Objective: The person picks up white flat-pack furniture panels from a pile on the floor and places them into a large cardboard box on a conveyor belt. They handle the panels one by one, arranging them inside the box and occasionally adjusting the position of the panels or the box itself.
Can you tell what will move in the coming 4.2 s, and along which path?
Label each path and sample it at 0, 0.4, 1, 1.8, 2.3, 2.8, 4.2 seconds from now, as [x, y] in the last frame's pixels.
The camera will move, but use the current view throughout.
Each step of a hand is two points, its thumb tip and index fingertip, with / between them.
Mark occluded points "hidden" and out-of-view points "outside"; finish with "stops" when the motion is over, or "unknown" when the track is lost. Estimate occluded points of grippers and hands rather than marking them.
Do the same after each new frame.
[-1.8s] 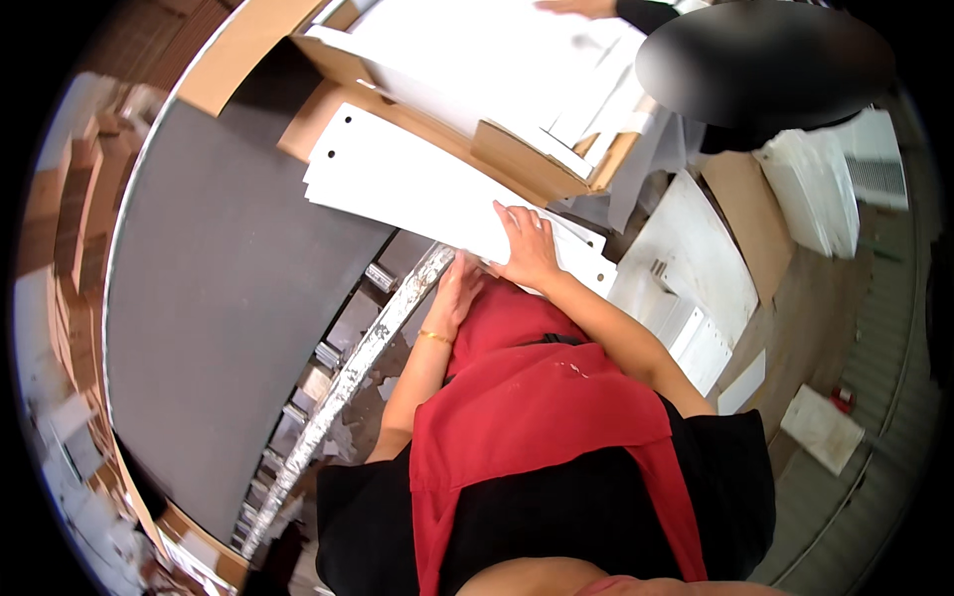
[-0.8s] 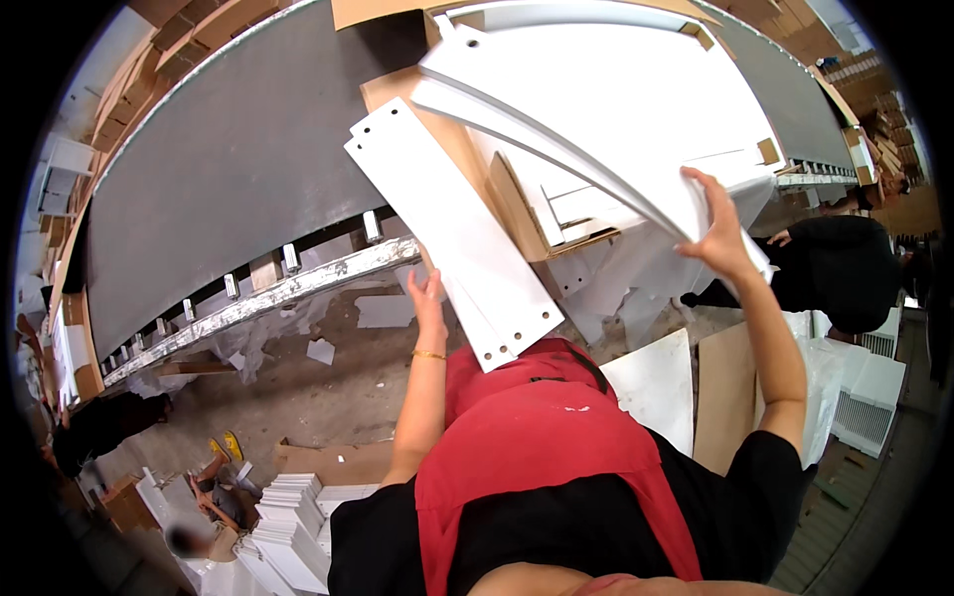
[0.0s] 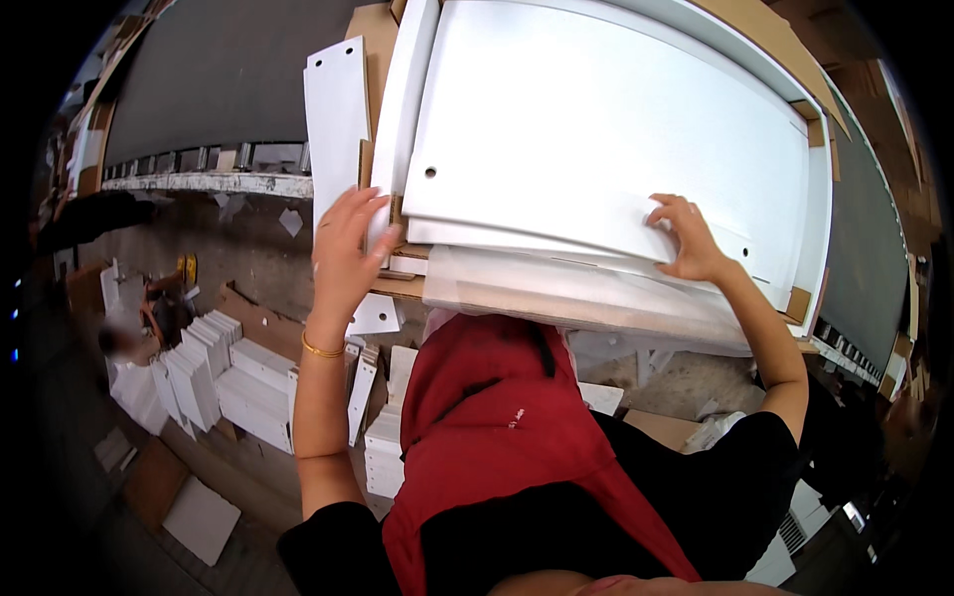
pair of white single-hole slats: [581, 212] [589, 233] [596, 235] [503, 194] stops
white four-hole slat: [338, 149] [338, 149] [338, 149] [328, 188] [326, 195] [225, 203] [523, 84]
narrow white drilled slat: hidden hidden hidden hidden [306, 214] [297, 225] [192, 239]
left hand: [395, 231]/[387, 202] [445, 249]/[445, 204] [417, 218]/[415, 199] [315, 247]/[316, 249] [311, 253]/[328, 260] [303, 261]/[307, 250] [256, 350]/[240, 324]
right hand: [662, 265]/[653, 222] [651, 275]/[654, 244] [660, 263]/[662, 222] [553, 198]/[546, 160] [337, 274]/[362, 272] [247, 251]/[260, 238] [600, 90]/[614, 80]

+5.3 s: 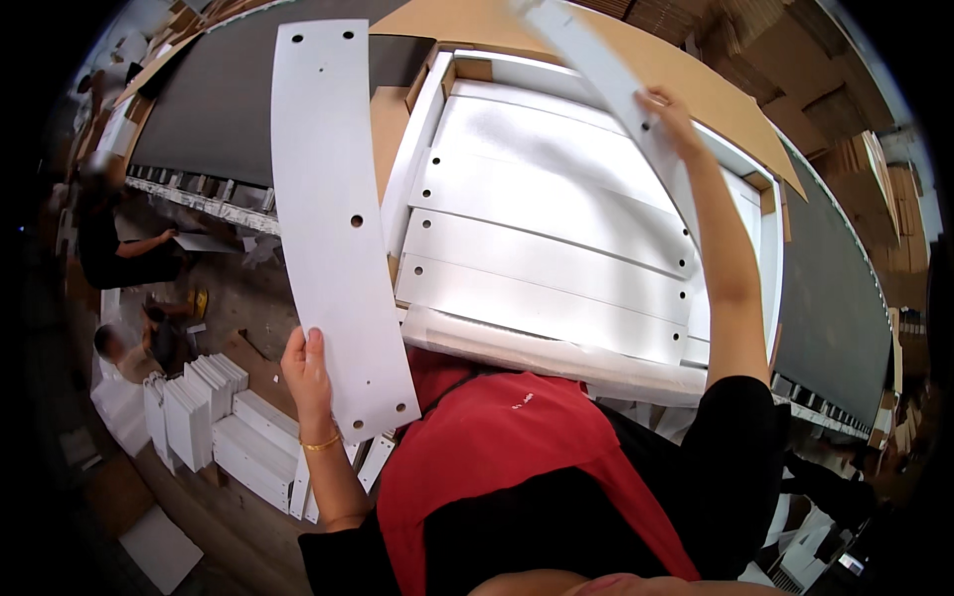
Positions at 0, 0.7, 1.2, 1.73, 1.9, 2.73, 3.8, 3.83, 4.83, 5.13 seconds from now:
narrow white drilled slat: [634, 112] [572, 153] stops
white five-hole slat: [331, 221] [376, 155] [462, 114] [594, 123] [597, 113] [588, 117] [584, 105] stops
large cardboard box: [581, 231] [581, 231] [581, 231] [581, 231] [581, 231] [581, 231] [562, 221] [559, 219] [587, 214] [604, 220]
left hand: [313, 331]/[325, 328] [326, 268]/[339, 271] [382, 181]/[388, 180] [525, 144]/[522, 112] [532, 136]/[529, 106] [476, 124]/[484, 105] [308, 298]/[325, 280] [309, 298]/[327, 283] [330, 312]/[315, 296] [364, 288]/[340, 277]
right hand: [637, 95]/[637, 95] [552, 137]/[556, 134] [593, 107]/[582, 100] [631, 154]/[628, 154] [628, 148]/[622, 150] [691, 191]/[687, 189] [604, 343]/[595, 305] [602, 344]/[594, 307] [704, 248]/[726, 229] [691, 203]/[704, 193]

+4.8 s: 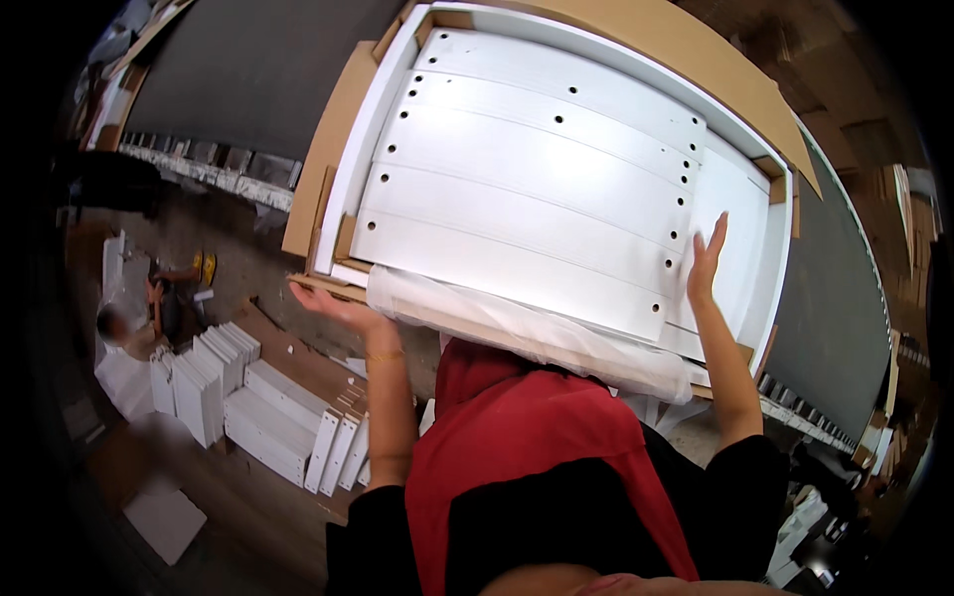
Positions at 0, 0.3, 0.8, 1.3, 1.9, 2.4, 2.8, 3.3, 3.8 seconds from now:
large cardboard box: [566, 194] [585, 200] [590, 212] stops
translucent foam wrapping sheet: [529, 328] [529, 328] [529, 328] [529, 328] [529, 328] [528, 357] [566, 459] [573, 152] [553, 155]
left hand: [310, 288]/[298, 272] [340, 266]/[319, 255] [345, 267]/[319, 257] [506, 368]/[489, 347] [464, 460]/[465, 454] [411, 362]/[386, 341] [459, 362]/[471, 333] [423, 40]/[436, 42] [490, 51]/[488, 35]
right hand: [696, 234]/[722, 217] [685, 186]/[702, 177] [698, 149]/[695, 146] [607, 458]/[593, 448] [610, 411]/[613, 391] [580, 440]/[585, 419] [659, 527]/[645, 511] [745, 136]/[721, 125] [647, 97]/[652, 85]

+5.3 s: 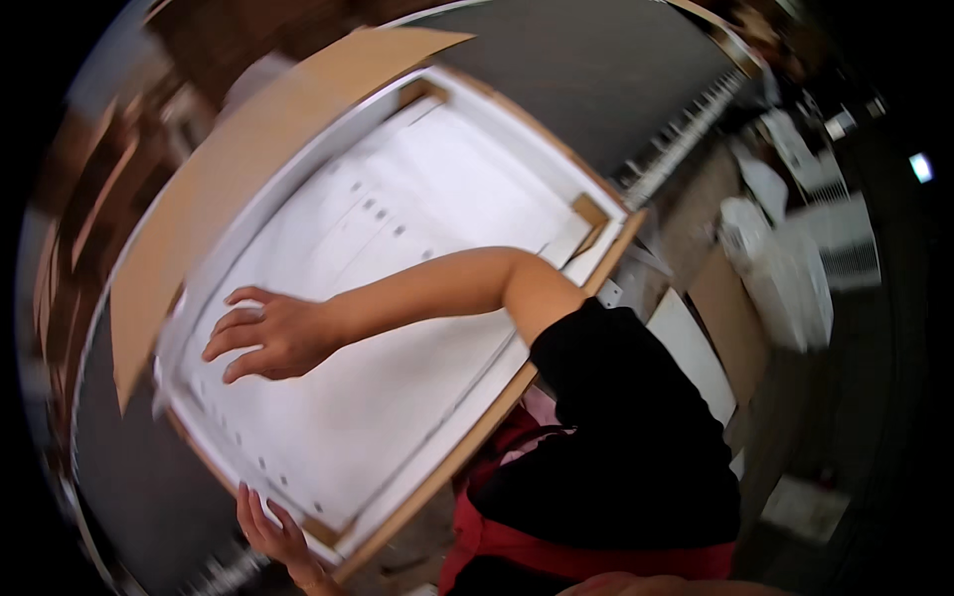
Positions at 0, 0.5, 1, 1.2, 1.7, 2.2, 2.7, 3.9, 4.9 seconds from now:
large cardboard box: [388, 305] [296, 397] stops
white framed cabinet door: hidden outside outside outside outside outside outside [236, 438] [226, 464]
white cabinet door with hinge holes: hidden outside outside outside outside outside outside [295, 392] [321, 321]
left hand: [263, 501]/[251, 487] outside outside outside outside outside outside [242, 505]/[243, 483] [283, 514]/[276, 500]
right hand: [259, 359]/[242, 374] outside outside outside outside outside outside [365, 389]/[361, 384] [356, 249]/[378, 217]

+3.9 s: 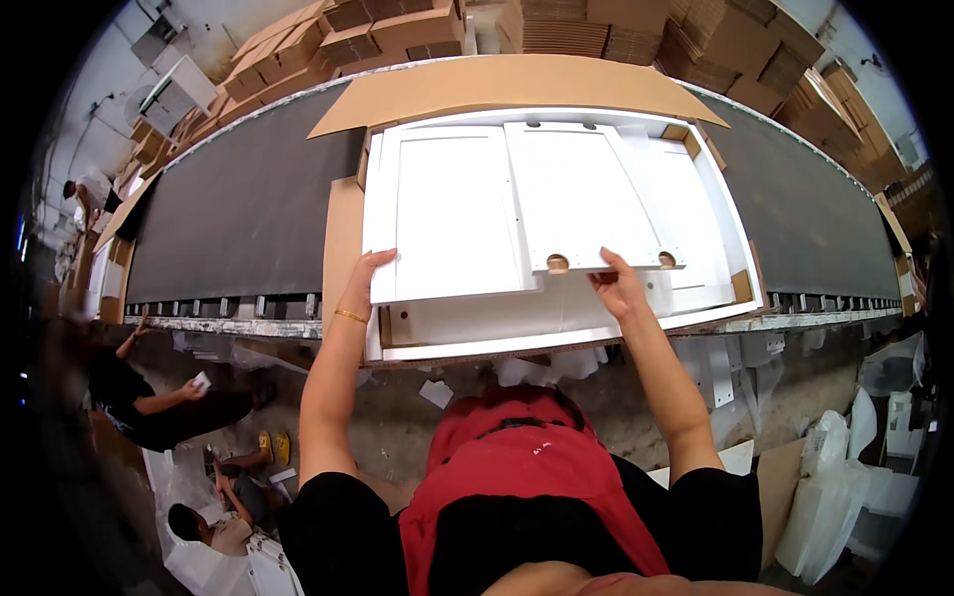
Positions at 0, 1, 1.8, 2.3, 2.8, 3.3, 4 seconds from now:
white framed cabinet door: [450, 209] [449, 200] [405, 106] [326, 296] [446, 224] [438, 217] [433, 219]
white cabinet door with hinge holes: [589, 194] [592, 208] [654, 312] [593, 201] [621, 182] [564, 218] [567, 220]
left hand: [396, 253]/[405, 248] [445, 280]/[459, 261] [387, 103]/[381, 87] [225, 382]/[187, 347] [409, 300]/[415, 278] [444, 319]/[448, 268] [517, 309]/[523, 266]
right hand: [607, 248]/[599, 248] [639, 179]/[659, 174] [701, 266]/[704, 262] [647, 171]/[655, 181] [661, 162]/[663, 176] [620, 190]/[636, 188] [604, 183]/[621, 187]

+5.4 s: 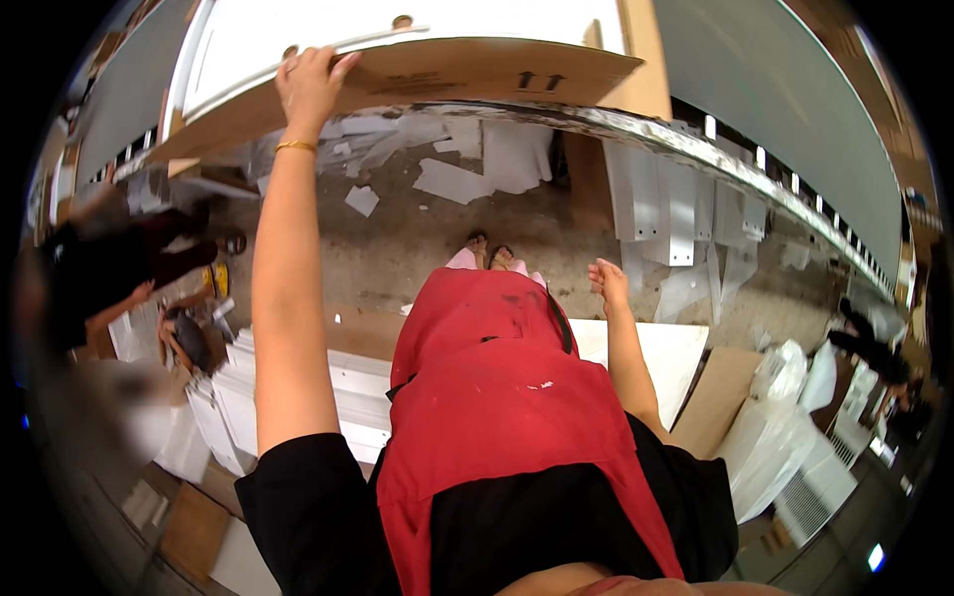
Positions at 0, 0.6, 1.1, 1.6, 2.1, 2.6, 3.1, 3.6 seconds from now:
white foam block: hidden hidden hidden [309, 106] [254, 194] outside outside outside
left hand: [352, 61]/[331, 58] [386, 290]/[374, 280] [409, 368]/[413, 369] [473, 370]/[490, 375] [442, 346]/[455, 343] [346, 319]/[350, 314] [391, 356]/[394, 352] [390, 355]/[392, 352]
right hand: [598, 262]/[593, 260] [480, 198]/[484, 201] [356, 145]/[360, 134] [321, 121]/[331, 98] [316, 194]/[301, 170] [314, 6]/outside outside outside

